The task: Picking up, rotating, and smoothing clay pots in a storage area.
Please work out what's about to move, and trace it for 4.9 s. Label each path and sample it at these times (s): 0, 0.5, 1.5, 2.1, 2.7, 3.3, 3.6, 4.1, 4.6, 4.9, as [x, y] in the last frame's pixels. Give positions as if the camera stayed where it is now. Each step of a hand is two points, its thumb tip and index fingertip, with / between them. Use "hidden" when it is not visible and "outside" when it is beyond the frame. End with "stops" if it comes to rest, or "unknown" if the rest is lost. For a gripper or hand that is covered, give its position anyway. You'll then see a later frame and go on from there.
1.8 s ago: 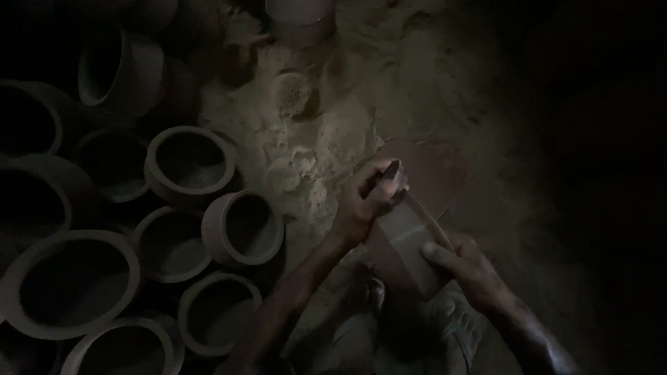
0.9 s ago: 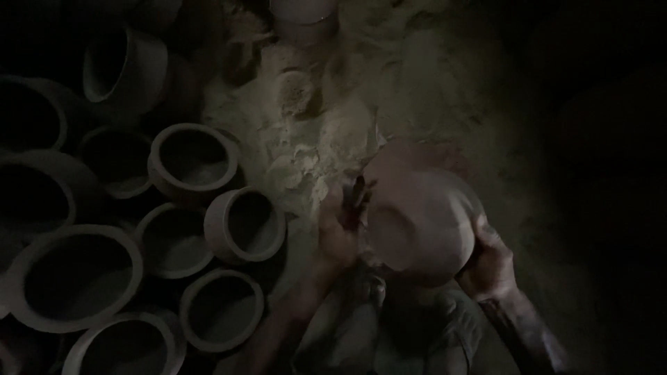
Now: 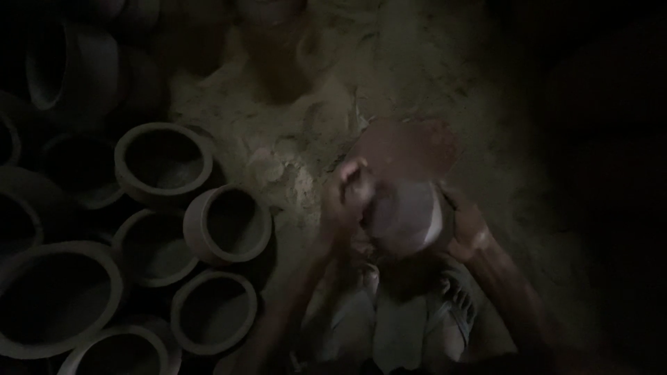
reddish clay bowl: [406, 214] [401, 207] [404, 213] [413, 205] [415, 203] [402, 202] [403, 198] [408, 197] stops
dark ring-shaped scraper: [356, 185] [347, 197] [393, 222] [405, 207] [398, 214] [361, 177] [354, 190] [393, 201] [385, 206] [386, 203]
left hand: [367, 185]/[367, 164] [339, 193]/[348, 183] [413, 229]/[395, 198] [423, 218]/[405, 182] [426, 231]/[419, 204] [353, 161]/[359, 153] [339, 180]/[352, 180] [415, 212]/[403, 184] [410, 219]/[392, 181] [411, 215]/[391, 179]
right hand: [444, 187]/[420, 187] [447, 179]/[422, 189] [428, 183]/[411, 199] [437, 169]/[419, 179] [441, 165]/[422, 177] [434, 159]/[419, 173] [445, 161]/[422, 167] [438, 170]/[419, 180] [440, 167]/[420, 176] [437, 164]/[419, 171]

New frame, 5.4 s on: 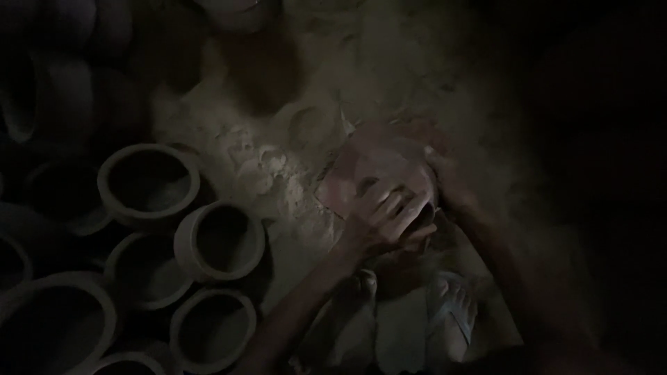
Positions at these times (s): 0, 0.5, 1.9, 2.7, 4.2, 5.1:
reddish clay bowl: [401, 187] [396, 191] [398, 211] [404, 200] [402, 213] [403, 212]
dark ring-shaped scraper: [417, 219] [408, 221] [335, 178] [362, 217] [348, 194] [378, 233]
left hand: [435, 224]/[424, 190] [420, 227]/[413, 194] [316, 168]/[340, 159] [368, 235]/[358, 193] [336, 187]/[352, 185] [403, 242]/[372, 207]
right hand: [432, 150]/[411, 163] [429, 149]/[411, 158] [438, 227]/[432, 218] [448, 182]/[422, 173] [454, 197]/[421, 190] [444, 201]/[420, 198]

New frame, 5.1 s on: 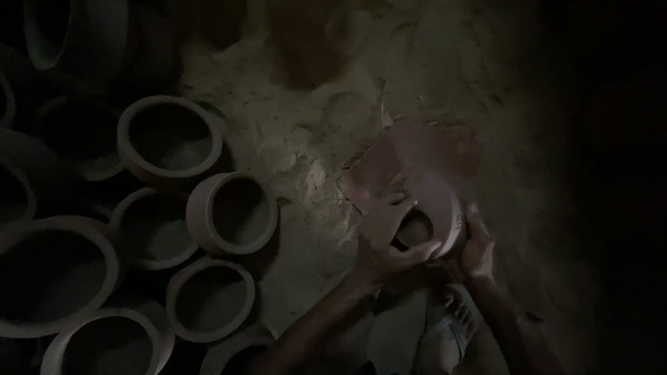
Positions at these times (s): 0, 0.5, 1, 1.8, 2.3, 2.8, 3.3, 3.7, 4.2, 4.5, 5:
reddish clay bowl: [429, 214] [417, 215] [423, 217] [427, 213] [427, 214] [427, 211] [427, 213] [425, 207] [416, 211] [411, 207] [409, 198]
dark ring-shaped scraper: [413, 230] [370, 187] [393, 204] [359, 199] [388, 216] [412, 233] [404, 205] [399, 202] [359, 189] [358, 200] [363, 206]
left hand: [438, 244]/[412, 203] [391, 190]/[385, 171] [412, 207]/[398, 179] [354, 212]/[361, 213] [405, 233]/[389, 199] [433, 250]/[413, 206] [425, 216]/[409, 180] [411, 209]/[398, 178] [343, 173]/[369, 166] [347, 194]/[361, 191] [347, 198]/[354, 193]
right hand: [476, 211]/[449, 204] [462, 215]/[444, 206] [469, 213]/[444, 201] [478, 219]/[453, 203] [478, 199]/[443, 193] [474, 204]/[443, 198] [467, 201]/[437, 193] [467, 203]/[441, 194] [476, 216]/[449, 206] [472, 183]/[445, 171] [442, 169]/[432, 155]

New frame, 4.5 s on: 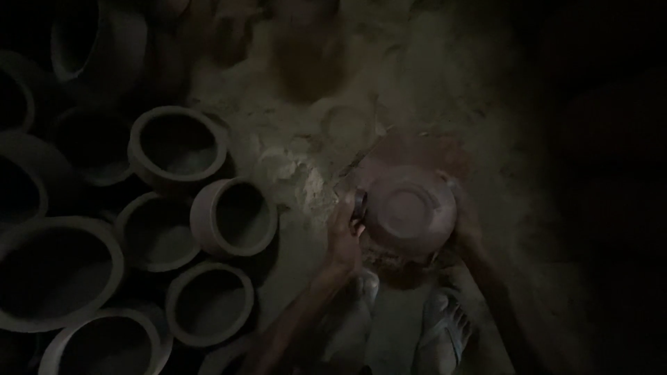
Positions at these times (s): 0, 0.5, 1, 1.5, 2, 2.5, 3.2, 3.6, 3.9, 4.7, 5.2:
dark ring-shaped scraper: [359, 206] [363, 212] [379, 183] [368, 198] [382, 197] [390, 195] [406, 181] [382, 165] [374, 204] [402, 193] [409, 178]
left hand: [348, 200]/[361, 197] [348, 205]/[355, 199] [389, 191]/[379, 164] [389, 208]/[371, 177] [402, 204]/[391, 178] [408, 199]/[396, 176] [425, 188]/[414, 160] [400, 172]/[391, 165] [395, 206]/[383, 189] [419, 197]/[413, 166] [424, 187]/[417, 157]
right hand: [468, 189]/[442, 178] [439, 175]/[430, 162] [437, 186]/[438, 166] [441, 184]/[440, 166] [446, 182]/[435, 172] [445, 177]/[433, 166] [447, 186]/[433, 182] [449, 181]/[434, 181] [440, 177]/[428, 171] [427, 199]/[429, 187] [443, 174]/[431, 168]

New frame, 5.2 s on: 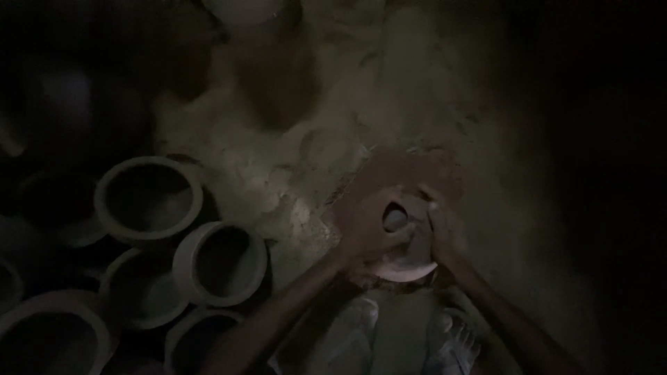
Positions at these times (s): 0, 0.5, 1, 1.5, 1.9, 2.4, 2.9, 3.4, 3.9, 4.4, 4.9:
reddish clay bowl: [404, 240] [398, 257] [400, 260] [396, 268] [400, 257] [398, 264] [395, 263] stops
dark ring-shaped scraper: [394, 217] [356, 260] [374, 262] [375, 257] [364, 242] [375, 246] [377, 246] [380, 238] [355, 227] [379, 242] [388, 231]
left hand: [411, 227]/[401, 192] [377, 257]/[360, 233] [391, 265]/[380, 238] [395, 252]/[386, 224] [387, 245]/[374, 226] [397, 251]/[380, 216] [400, 243]/[387, 215] [403, 243]/[388, 218] [382, 235]/[372, 214] [400, 247]/[386, 220] [415, 235]/[407, 216]
right hand: [431, 205]/[419, 194] [402, 215]/[387, 204] [405, 226]/[391, 224] [406, 227]/[394, 224] [410, 220]/[398, 206] [413, 220]/[395, 210] [411, 220]/[400, 219] [410, 216]/[394, 208] [411, 224]/[400, 209] [416, 223]/[403, 206] [418, 222]/[399, 211]

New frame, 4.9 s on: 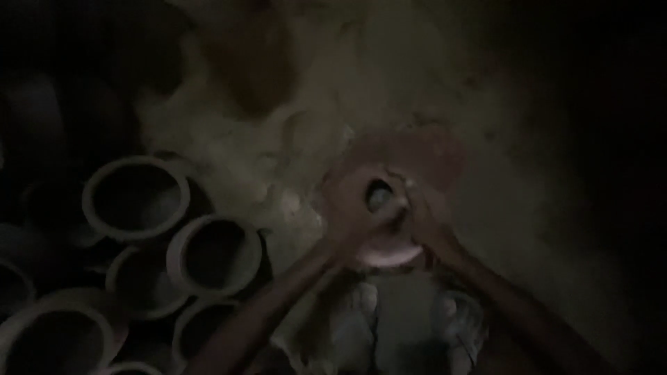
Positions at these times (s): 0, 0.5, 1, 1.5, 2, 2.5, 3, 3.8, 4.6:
reddish clay bowl: [390, 225] [387, 229] [392, 233] [390, 231] [389, 233] [390, 226] [391, 237] [393, 228] [381, 236]
dark ring-shaped scraper: [378, 195] [357, 214] [376, 205] [364, 207] [367, 195] [366, 209] [400, 216] [405, 197] [344, 180]
left hand: [405, 198]/[397, 180] [377, 218]/[365, 197] [396, 214]/[387, 188] [385, 211]/[374, 186] [392, 206]/[381, 182] [385, 214]/[373, 194] [415, 224]/[407, 201] [418, 203]/[406, 185] [343, 179]/[357, 170]
right hand: [412, 186]/[395, 178] [409, 190]/[393, 179] [412, 197]/[397, 187] [412, 193]/[396, 182] [413, 193]/[404, 179] [409, 212]/[414, 189] [416, 209]/[412, 194] [421, 196]/[409, 182] [398, 228]/[397, 219]

